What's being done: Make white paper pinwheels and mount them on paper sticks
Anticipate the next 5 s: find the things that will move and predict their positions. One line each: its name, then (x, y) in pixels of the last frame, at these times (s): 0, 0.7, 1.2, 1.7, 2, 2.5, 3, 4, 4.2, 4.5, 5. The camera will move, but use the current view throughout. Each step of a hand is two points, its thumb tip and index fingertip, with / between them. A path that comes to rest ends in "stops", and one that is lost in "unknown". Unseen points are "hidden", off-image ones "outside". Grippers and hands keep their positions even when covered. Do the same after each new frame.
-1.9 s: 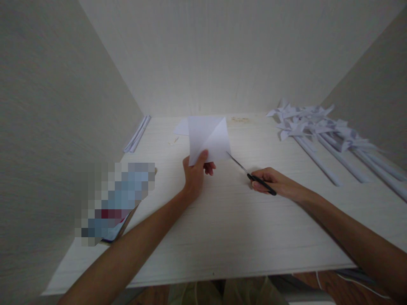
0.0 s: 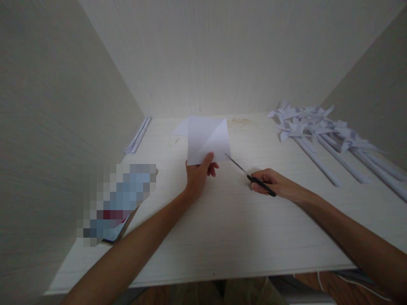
creased white paper square: (209, 141) (209, 141) (209, 141) (207, 141) (208, 141) (212, 144) (213, 144) (213, 144) (214, 145) stops
left hand: (212, 153)/(213, 164) (215, 154)/(215, 168) (214, 154)/(215, 168) (216, 155)/(218, 168) (217, 156)/(218, 170) (220, 158)/(221, 173) (221, 159)/(222, 174) (221, 158)/(221, 174) (222, 159)/(222, 175) (224, 160)/(224, 176) (224, 161)/(225, 177)

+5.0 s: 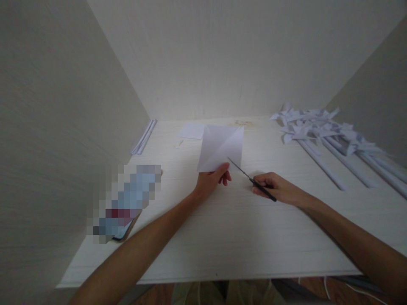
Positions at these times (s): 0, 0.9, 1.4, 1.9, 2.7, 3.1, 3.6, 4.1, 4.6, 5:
creased white paper square: (221, 148) (221, 148) (221, 148) (226, 149) (228, 149) stops
left hand: (228, 163)/(228, 179) (228, 163)/(228, 179) (221, 157)/(222, 168) (222, 158)/(223, 171) (224, 158)/(224, 172) (219, 156)/(217, 168) (220, 156)/(218, 169) (220, 156)/(217, 170) stops

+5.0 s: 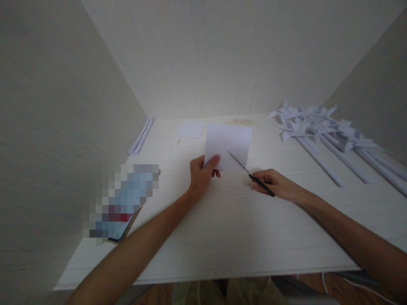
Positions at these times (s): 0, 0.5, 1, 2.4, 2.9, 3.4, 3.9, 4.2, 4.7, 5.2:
creased white paper square: (227, 147) (227, 147) (227, 148) (223, 154) (197, 145) (193, 145) (197, 146) stops
left hand: (219, 155)/(217, 170) (219, 156)/(217, 170) (219, 156)/(216, 168) (229, 164)/(222, 178) (209, 150)/(207, 165) (206, 150)/(208, 170) (211, 150)/(211, 169) (213, 151)/(213, 169) stops
right hand: (249, 186)/(263, 189) (249, 186)/(262, 190) (249, 185)/(263, 190) (249, 186)/(262, 189) (250, 194)/(265, 191) stops

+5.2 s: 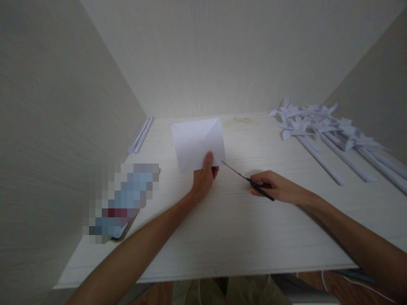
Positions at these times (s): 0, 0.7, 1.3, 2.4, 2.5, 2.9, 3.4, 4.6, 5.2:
creased white paper square: (199, 145) (199, 145) (199, 145) (205, 142) (205, 142) (206, 143) (206, 143) (209, 144) (209, 144)
left hand: (213, 151)/(214, 169) (213, 151)/(214, 168) (214, 151)/(214, 169) (215, 153)/(215, 170) (216, 154)/(214, 172) (217, 154)/(214, 174) (217, 154)/(213, 174) stops

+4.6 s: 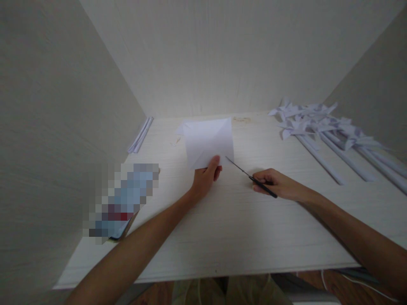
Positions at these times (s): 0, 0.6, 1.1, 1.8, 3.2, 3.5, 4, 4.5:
creased white paper square: (209, 143) (209, 143) (211, 145) (216, 146) (218, 148) stops
left hand: (220, 155)/(218, 173) (220, 155)/(217, 173) (221, 157)/(217, 177) (225, 159)/(220, 176) (225, 161)/(222, 181) (226, 162)/(222, 183) (226, 161)/(225, 181) (226, 161)/(225, 182)

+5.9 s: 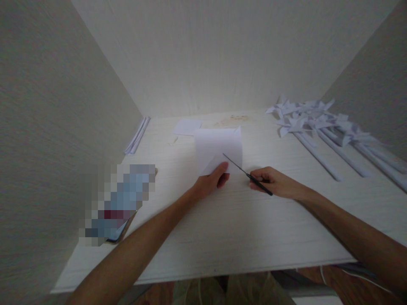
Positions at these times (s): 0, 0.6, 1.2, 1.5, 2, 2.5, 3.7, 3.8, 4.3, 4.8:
creased white paper square: (219, 151) (220, 149) (220, 149) (220, 148) (220, 150) (219, 150) (204, 146) stops
black-handled scissors: (248, 175) (248, 174) (248, 174) (248, 174) (248, 174) (248, 174) (246, 146) (245, 134) (237, 126) (240, 118)
left hand: (226, 162)/(224, 182) (223, 159)/(218, 176) (221, 159)/(216, 176) (221, 159)/(216, 176) (222, 159)/(216, 176) (221, 159)/(217, 176) (207, 154)/(209, 162) stops
right hand: (247, 189)/(262, 187) (247, 188)/(261, 187) (246, 187)/(259, 187) (246, 187)/(262, 186) (246, 188)/(261, 187) (247, 188)/(261, 187) (242, 154)/(242, 160) (240, 141)/(242, 146) (239, 129)/(242, 128) (233, 125)/(232, 128)

